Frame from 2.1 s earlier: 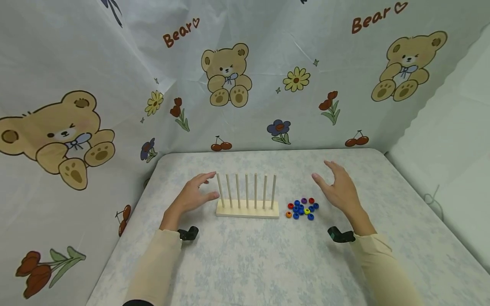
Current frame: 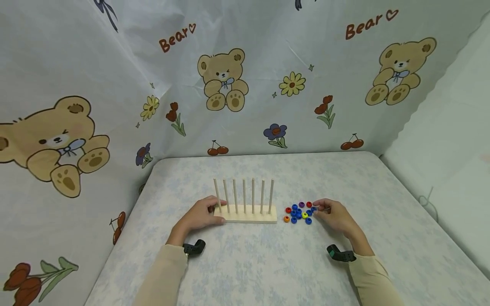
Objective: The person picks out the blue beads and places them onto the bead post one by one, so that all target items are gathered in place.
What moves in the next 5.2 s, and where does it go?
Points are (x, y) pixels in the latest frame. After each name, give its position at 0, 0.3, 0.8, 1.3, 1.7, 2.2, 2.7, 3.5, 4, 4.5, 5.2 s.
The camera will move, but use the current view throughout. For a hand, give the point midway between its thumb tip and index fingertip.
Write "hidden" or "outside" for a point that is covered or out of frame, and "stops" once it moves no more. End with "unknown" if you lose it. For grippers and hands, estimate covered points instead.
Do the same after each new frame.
blue bead: (314, 208) (314, 209) (314, 209) (314, 208) (314, 205) (310, 195) (303, 184) (290, 169) (287, 169) (282, 169) (275, 174)
right hand: (317, 210) (317, 211) (318, 212) (317, 210) (317, 208) (313, 198) (306, 187) (293, 171) (290, 170) (286, 171) (279, 174)

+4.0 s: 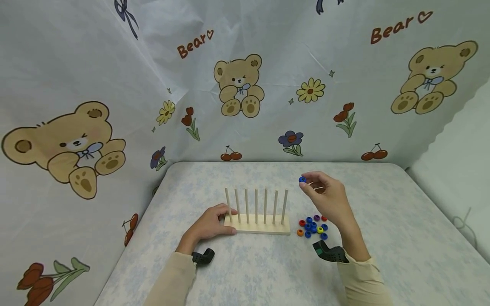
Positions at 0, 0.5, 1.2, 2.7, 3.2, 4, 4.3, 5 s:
blue bead: (302, 179) (297, 180) (290, 184) (287, 190) (287, 191) (287, 193) (281, 223) (281, 223)
right hand: (306, 181) (301, 182) (293, 185) (289, 192) (289, 193) (289, 195) (289, 195) (294, 193)

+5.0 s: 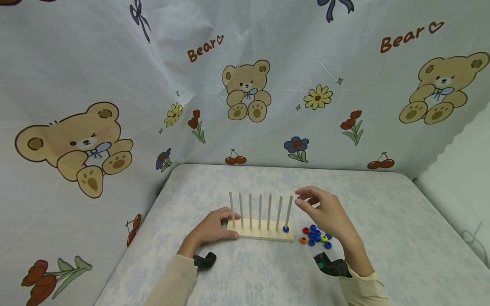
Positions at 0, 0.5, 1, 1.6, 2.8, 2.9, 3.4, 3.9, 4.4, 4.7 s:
right hand: (300, 199) (300, 199) (311, 196) (325, 198) (337, 212) (338, 212) (337, 217) (336, 228) (334, 232) (333, 234)

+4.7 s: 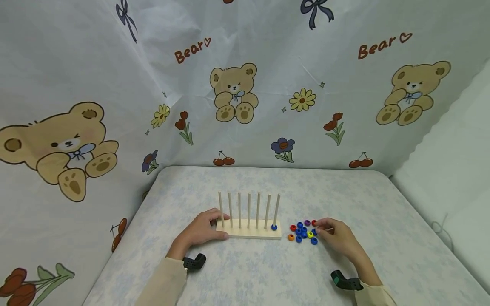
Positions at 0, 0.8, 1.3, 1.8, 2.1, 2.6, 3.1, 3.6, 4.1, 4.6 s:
blue bead: (315, 231) (314, 231) (315, 231) (315, 231) (315, 230) (315, 228) (315, 225) (311, 219) (308, 211) (302, 205)
right hand: (319, 229) (318, 233) (318, 234) (318, 234) (318, 234) (318, 231) (318, 228) (314, 221) (310, 214) (305, 208)

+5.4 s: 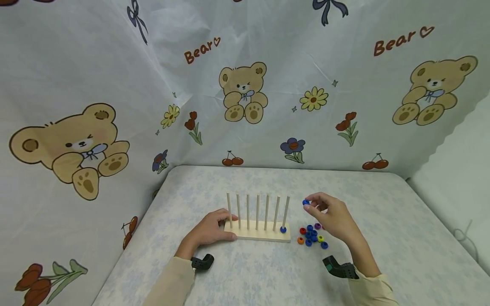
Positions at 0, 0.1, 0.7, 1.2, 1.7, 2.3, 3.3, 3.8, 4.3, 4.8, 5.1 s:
blue bead: (305, 202) (305, 202) (306, 197) (302, 194) (300, 188) (295, 190) (291, 192) (290, 193) stops
right hand: (309, 205) (309, 204) (309, 200) (305, 196) (303, 190) (299, 191) (294, 193) (293, 194) stops

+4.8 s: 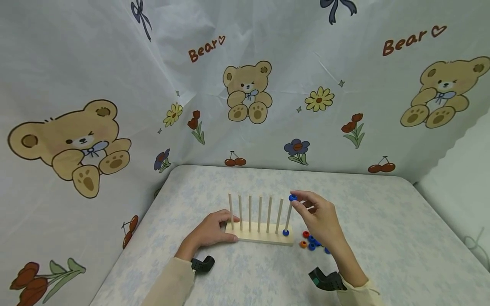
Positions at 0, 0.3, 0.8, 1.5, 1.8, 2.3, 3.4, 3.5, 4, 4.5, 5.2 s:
blue bead: (292, 198) (292, 198) (292, 200) (292, 201) (292, 201) (286, 230) stops
right hand: (296, 198) (295, 199) (295, 201) (294, 203) (294, 203) (295, 203) (302, 199) (305, 198) (315, 200) (330, 208) (339, 217)

